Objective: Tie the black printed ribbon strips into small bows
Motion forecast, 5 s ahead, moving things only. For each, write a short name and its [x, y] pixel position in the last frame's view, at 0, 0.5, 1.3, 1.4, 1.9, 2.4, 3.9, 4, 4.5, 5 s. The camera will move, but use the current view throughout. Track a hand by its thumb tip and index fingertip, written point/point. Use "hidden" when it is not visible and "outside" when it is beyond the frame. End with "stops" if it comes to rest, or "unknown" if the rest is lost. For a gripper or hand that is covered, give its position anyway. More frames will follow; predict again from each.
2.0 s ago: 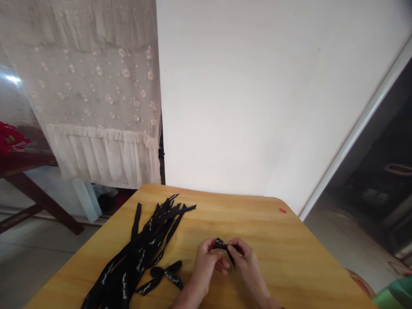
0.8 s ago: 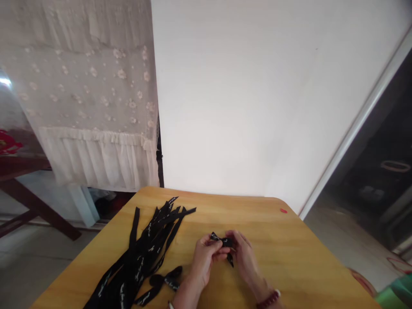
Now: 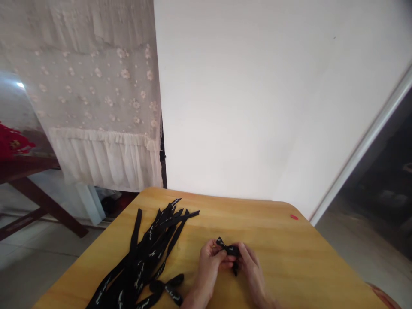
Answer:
left hand: [229, 247]/[223, 245] [231, 247]/[227, 246] [222, 241]/[219, 237] [227, 246]/[224, 240] [232, 253]/[230, 250] [224, 244]/[218, 246] [231, 247]/[227, 248] [231, 246]/[226, 248] [230, 245]/[226, 247] [231, 248]/[229, 250]
right hand: [239, 243]/[232, 247] [233, 247]/[233, 251] [235, 245]/[235, 250] [233, 246]/[233, 250] [231, 250]/[230, 252] [231, 249]/[229, 247] [233, 249]/[232, 254] stops

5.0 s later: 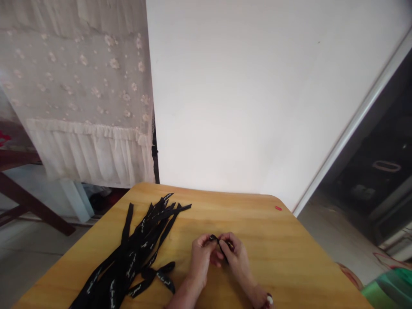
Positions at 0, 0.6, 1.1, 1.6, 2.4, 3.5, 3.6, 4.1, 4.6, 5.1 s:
left hand: [219, 237]/[218, 239] [219, 236]/[216, 239] [219, 238]/[217, 241] [216, 234]/[214, 239] [217, 236]/[211, 237] [222, 244]/[218, 243] [223, 243]/[218, 241] [214, 234]/[210, 236] [216, 236]/[212, 238] [220, 241]/[216, 239]

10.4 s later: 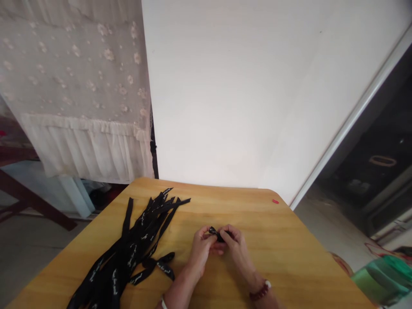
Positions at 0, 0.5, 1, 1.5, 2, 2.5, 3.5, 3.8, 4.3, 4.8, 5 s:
black printed ribbon bow: [218, 235] [216, 232] [218, 233] [218, 233] [219, 234] [221, 226] [217, 232] [216, 232] [217, 229] [216, 231] [215, 232]
left hand: [219, 234]/[217, 232] [217, 231]/[214, 230] [219, 232]/[215, 231] [220, 231]/[216, 231] [220, 233]/[215, 233] [213, 227]/[212, 222] [216, 229]/[213, 232] [216, 229]/[212, 231] [211, 225]/[210, 225] [218, 232]/[217, 230] [216, 231]/[214, 232]
right hand: [220, 230]/[221, 237] [225, 227]/[223, 231] [219, 232]/[219, 235] [218, 232]/[218, 234] [217, 233]/[218, 235] [223, 225]/[222, 226] [216, 231]/[217, 235] stops

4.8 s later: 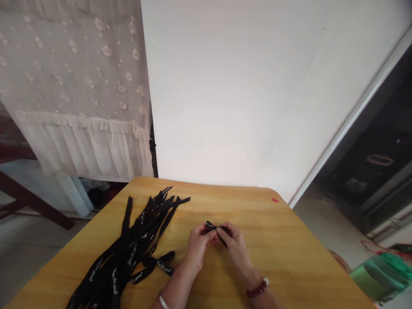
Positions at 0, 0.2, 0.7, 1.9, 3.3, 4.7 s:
left hand: [218, 231]/[217, 228] [217, 230]/[214, 230] [213, 227]/[208, 225] [214, 225]/[216, 229] [218, 230]/[211, 224] [215, 226]/[211, 231]
right hand: [217, 229]/[218, 233] [219, 225]/[218, 233] [219, 233]/[217, 229] [220, 227]/[220, 234] [226, 223]/[222, 228] [218, 234]/[218, 233]

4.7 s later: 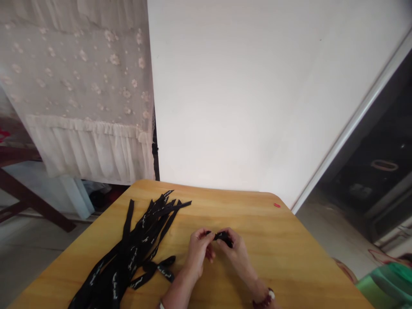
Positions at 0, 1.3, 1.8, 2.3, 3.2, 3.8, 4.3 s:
black printed ribbon bow: [220, 236] [220, 239] [221, 234] [219, 236] [217, 237] [218, 239] [223, 253]
left hand: [217, 230]/[212, 236] [219, 234]/[216, 240] [218, 235]/[216, 232] [219, 237]/[218, 237] [218, 232]/[219, 235] [218, 231]/[219, 236] [231, 248]/[231, 250]
right hand: [219, 239]/[219, 238] [219, 239]/[221, 244] [221, 234]/[221, 240] [227, 229]/[221, 236] [222, 233]/[224, 242] [223, 233]/[224, 242] [220, 235]/[219, 241]

